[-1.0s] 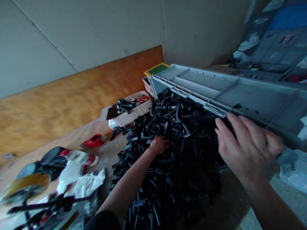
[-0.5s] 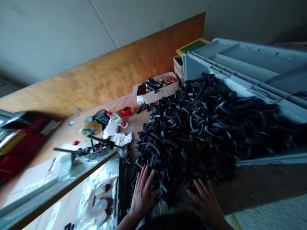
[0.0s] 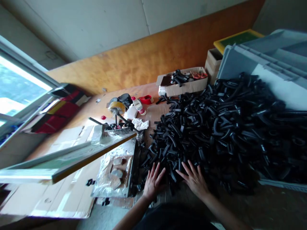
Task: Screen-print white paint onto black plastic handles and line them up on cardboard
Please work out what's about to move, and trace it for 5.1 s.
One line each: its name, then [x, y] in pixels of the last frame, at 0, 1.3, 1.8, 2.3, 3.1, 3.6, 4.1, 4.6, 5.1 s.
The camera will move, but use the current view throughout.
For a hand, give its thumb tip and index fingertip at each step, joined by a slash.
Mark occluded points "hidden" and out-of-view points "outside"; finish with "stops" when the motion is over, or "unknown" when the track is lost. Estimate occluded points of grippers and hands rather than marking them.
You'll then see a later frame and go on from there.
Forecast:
screen-printing frame: [72, 157] [72, 157] [71, 156] [105, 173] [110, 170] [86, 181] [49, 163] stops
small squeegee: [98, 133] [98, 133] [98, 133] [98, 133] [100, 172] [100, 129] stops
black plastic handle: hidden [85, 179] hidden hidden hidden hidden [84, 177] [53, 184] [34, 194]
left hand: [161, 183]/[164, 168] [80, 177]/[86, 172] [40, 152]/[63, 147] [87, 180]/[94, 167] [96, 177]/[100, 166] [70, 176]/[85, 167] [64, 166]/[82, 163] [85, 175]/[89, 178] [73, 169]/[80, 172]
right hand: [185, 177]/[177, 170] [122, 168]/[117, 165] [103, 180]/[101, 171] [111, 149]/[113, 141] [104, 175]/[102, 176] [100, 148]/[100, 139] [114, 169]/[119, 167] [135, 162]/[135, 161] [129, 165]/[137, 159]

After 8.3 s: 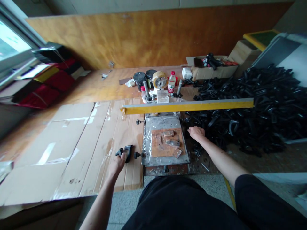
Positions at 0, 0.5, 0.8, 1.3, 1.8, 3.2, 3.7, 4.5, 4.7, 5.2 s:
screen-printing frame: [180, 106] [180, 106] [180, 125] [171, 138] [171, 137] [182, 104] [182, 104] [173, 139] stops
small squeegee: [163, 96] [163, 96] [163, 96] [162, 122] [168, 138] [162, 96] [162, 96] [162, 96] [164, 123] [168, 138]
black plastic handle: [149, 145] [132, 151] [121, 156] stops
black plastic handle: hidden [167, 138] hidden hidden hidden [122, 153] [119, 156] [115, 160] stops
right hand: [189, 130]/[191, 132] [171, 139]/[167, 138] [170, 140]/[167, 138] [165, 125]/[163, 119] [171, 140]/[168, 142] [181, 129]/[181, 130] [190, 129]/[189, 125] [183, 118]/[183, 111] [163, 127]/[163, 122] [171, 140]/[167, 142]

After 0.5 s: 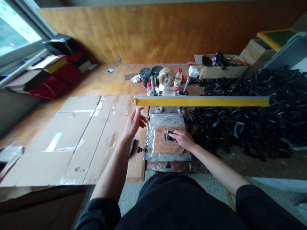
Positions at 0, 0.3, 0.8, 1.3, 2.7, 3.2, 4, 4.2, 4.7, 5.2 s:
screen-printing frame: [192, 101] [186, 122] [175, 136] [175, 135] [190, 101] [190, 101] [177, 136] [176, 136] [175, 135] [180, 136]
small squeegee: [169, 92] [169, 92] [167, 119] [172, 135] [168, 93] [168, 93] [168, 93] [168, 120] [171, 135] [170, 91]
black plastic handle: [136, 145] [125, 149] stops
black plastic handle: [170, 135] hidden hidden hidden [126, 147] [123, 149] [119, 153] stops
left hand: [138, 111]/[145, 116] [144, 112]/[154, 116] [156, 140]/[153, 134] [155, 140]/[154, 135] [134, 146]/[139, 153] unknown
right hand: [174, 137]/[170, 136] [173, 137]/[170, 135] [169, 122]/[168, 116] [174, 137]/[171, 139] [184, 127]/[185, 128] [194, 128]/[193, 124] [188, 116]/[188, 109] [167, 124]/[168, 119] [174, 138]/[171, 139] [177, 108]/[177, 100]

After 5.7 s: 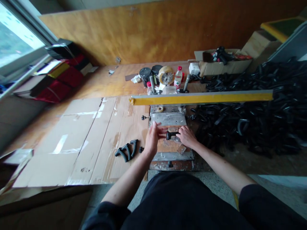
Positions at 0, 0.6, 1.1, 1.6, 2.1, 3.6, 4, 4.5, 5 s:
screen-printing frame: [191, 98] [191, 98] [191, 98] [179, 136] [177, 135] [191, 98] stops
small squeegee: [169, 90] [169, 90] [169, 90] [169, 90] [170, 141] [169, 94] stops
black plastic handle: [134, 147] [134, 147] [134, 147] [134, 147] [134, 147] [134, 147] [132, 144] [132, 142] [132, 141]
black plastic handle: [128, 149] [128, 149] [128, 149] [128, 149] [128, 149] [128, 149] [128, 149] [127, 144] [127, 141]
black plastic handle: [121, 153] [121, 153] [121, 153] [121, 153] [121, 153] [121, 153] [121, 153] [121, 145] [119, 142]
black plastic handle: [171, 135] [114, 161] [116, 159] [118, 157] [118, 157] [118, 157] [118, 157] [118, 147] [116, 145]
black plastic handle: hidden hidden [168, 136] hidden hidden [151, 140] [112, 168] [113, 151] [110, 150]
left hand: [156, 123]/[163, 124] [121, 156]/[124, 163] [135, 119]/[139, 123] [153, 138]/[154, 133] [157, 140]/[154, 135] [157, 139]/[164, 143] [117, 164]/[123, 168] [117, 152]/[118, 157] [129, 153]/[126, 147]
right hand: [176, 135]/[179, 134] [203, 131]/[196, 132] [173, 137]/[167, 135] [196, 115]/[193, 113] [176, 138]/[173, 141] [161, 140]/[161, 141] [132, 151]/[134, 149] [129, 150]/[133, 147] [130, 150]/[131, 147]

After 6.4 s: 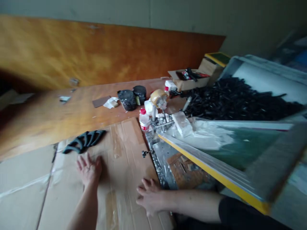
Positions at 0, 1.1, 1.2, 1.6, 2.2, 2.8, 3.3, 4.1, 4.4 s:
screen-printing frame: [235, 147] [235, 147] [235, 147] [235, 147] [208, 167] [197, 163] [202, 165] [200, 128] [200, 128]
small squeegee: [182, 124] [182, 124] [182, 124] [182, 124] [182, 124] [211, 173] [195, 153] [188, 124] [188, 124]
black plastic handle: hidden [217, 136] [219, 135] [204, 172] hidden hidden hidden [204, 188] hidden
left hand: [99, 157]/[87, 154] [133, 219]/[117, 224] [135, 219]/[120, 225] [156, 162]/[147, 156] [182, 178]/[171, 168] [176, 177]/[168, 169] [183, 177]/[170, 168] [192, 178]/[196, 180] unknown
right hand: [147, 217]/[139, 205] [209, 140]/[205, 133] [209, 140]/[205, 134] [194, 166]/[186, 167] [202, 136]/[198, 129] [202, 167]/[201, 172] [191, 155]/[184, 147] [197, 168]/[196, 171] [206, 147]/[201, 149]

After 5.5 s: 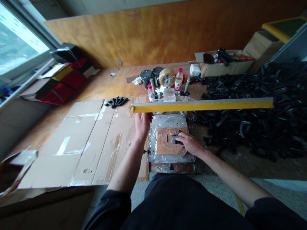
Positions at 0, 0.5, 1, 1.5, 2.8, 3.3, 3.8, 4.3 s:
screen-printing frame: [192, 105] [193, 105] [182, 138] [177, 136] [191, 104] [191, 104] [191, 104] [185, 131]
small squeegee: [169, 95] [169, 95] [169, 95] [170, 135] [171, 95] stops
black plastic handle: [176, 139] [170, 137] hidden hidden [172, 135] [161, 138] [147, 143] [126, 150]
left hand: [145, 106]/[151, 115] [146, 106]/[151, 115] [153, 134]/[156, 130] [158, 139]/[156, 133] [164, 129]/[169, 132] unknown
right hand: [185, 140]/[178, 141] [175, 140]/[169, 138] [199, 121]/[198, 120] [175, 136]/[172, 137] [175, 138]/[177, 138] [203, 145]/[199, 143] [186, 130]/[185, 130] [188, 132]/[188, 129]

